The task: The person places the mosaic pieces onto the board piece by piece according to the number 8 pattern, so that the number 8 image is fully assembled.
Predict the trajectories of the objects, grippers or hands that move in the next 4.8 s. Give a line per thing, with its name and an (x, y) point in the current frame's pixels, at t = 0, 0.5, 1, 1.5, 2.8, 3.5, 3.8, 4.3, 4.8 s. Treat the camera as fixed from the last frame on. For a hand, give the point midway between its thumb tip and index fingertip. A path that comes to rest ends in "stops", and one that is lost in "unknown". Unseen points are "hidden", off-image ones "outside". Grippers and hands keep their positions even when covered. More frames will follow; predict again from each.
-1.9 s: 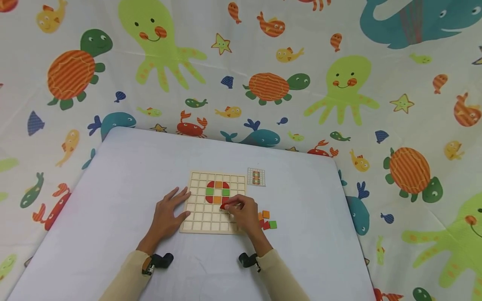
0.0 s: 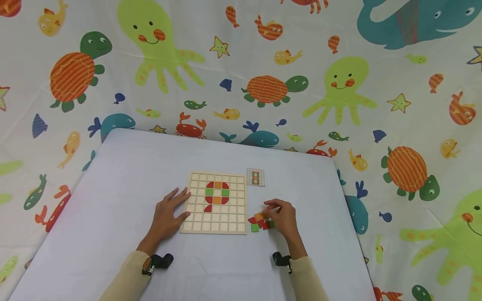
orange square tile: (265, 215) (264, 214) (260, 211) (235, 207) (216, 208) stops
right hand: (259, 208) (260, 214) (257, 210) (232, 208) (214, 205) (252, 208) (258, 214) (248, 220) (246, 221)

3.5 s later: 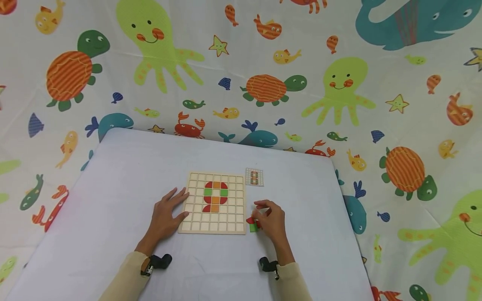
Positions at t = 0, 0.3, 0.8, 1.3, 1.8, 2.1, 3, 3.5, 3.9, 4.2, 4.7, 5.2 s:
red quarter-circle tile: (250, 221) (250, 221) (250, 220) (251, 219) (254, 217) (249, 215) (236, 210) (225, 208) stops
right hand: (250, 208) (257, 214) (247, 220) (245, 221) (250, 217) (245, 215) (230, 210) (220, 208) (219, 208) (219, 208) (238, 205) (260, 207)

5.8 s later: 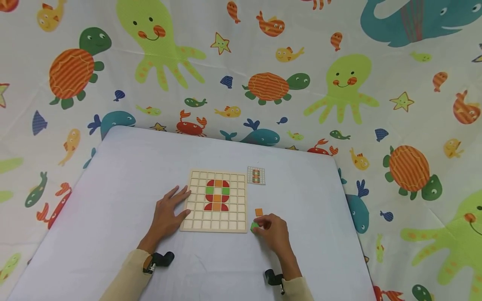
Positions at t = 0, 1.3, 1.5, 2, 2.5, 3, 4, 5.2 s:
green square tile: (255, 226) (222, 217) (214, 216) (207, 215) stops
green square tile: (273, 223) (273, 223) (273, 223) (273, 223) (273, 223) (273, 223) (273, 222) (234, 218)
right hand: (250, 227) (219, 217) (211, 214) (205, 213) (205, 212) (241, 216) (268, 224) (231, 217)

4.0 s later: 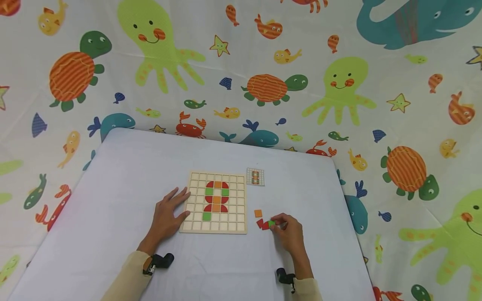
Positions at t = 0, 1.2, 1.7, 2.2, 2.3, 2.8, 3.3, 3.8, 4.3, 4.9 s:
green square tile: (272, 223) (233, 219) (224, 219) stops
right hand: (268, 225) (230, 218) (221, 217) (221, 215) (221, 216) (221, 215) (235, 212) (256, 215) stops

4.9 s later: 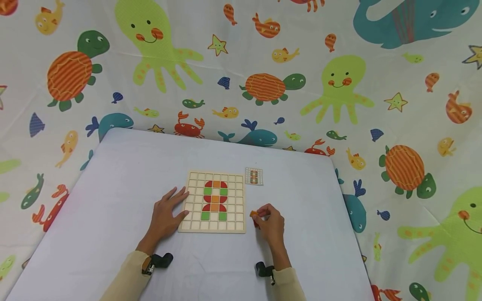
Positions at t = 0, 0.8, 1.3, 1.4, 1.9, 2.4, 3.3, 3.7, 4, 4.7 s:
orange square tile: (254, 214) (216, 223) stops
red quarter-circle tile: (256, 223) (256, 223) (256, 223) (256, 223) (256, 223) (256, 223) (259, 222) (249, 219) (228, 220) (206, 224)
right hand: (252, 215) (213, 222) (210, 223) (210, 222) (211, 222) (242, 221) (253, 225) (245, 220) (226, 220) (202, 224)

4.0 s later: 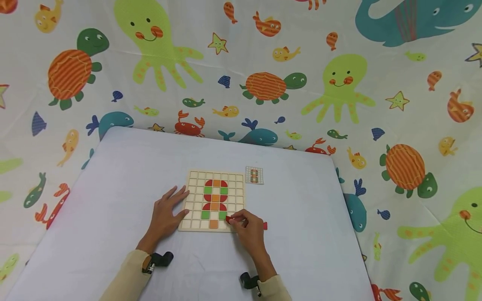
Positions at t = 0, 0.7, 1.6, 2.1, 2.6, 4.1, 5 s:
red quarter-circle tile: (228, 219) (206, 223) stops
red quarter-circle tile: (265, 226) (265, 226) (265, 226) (265, 225) (264, 225) (252, 222) (231, 222)
right hand: (226, 220) (202, 223) (202, 222) (230, 219) (259, 225) (246, 221) (226, 222)

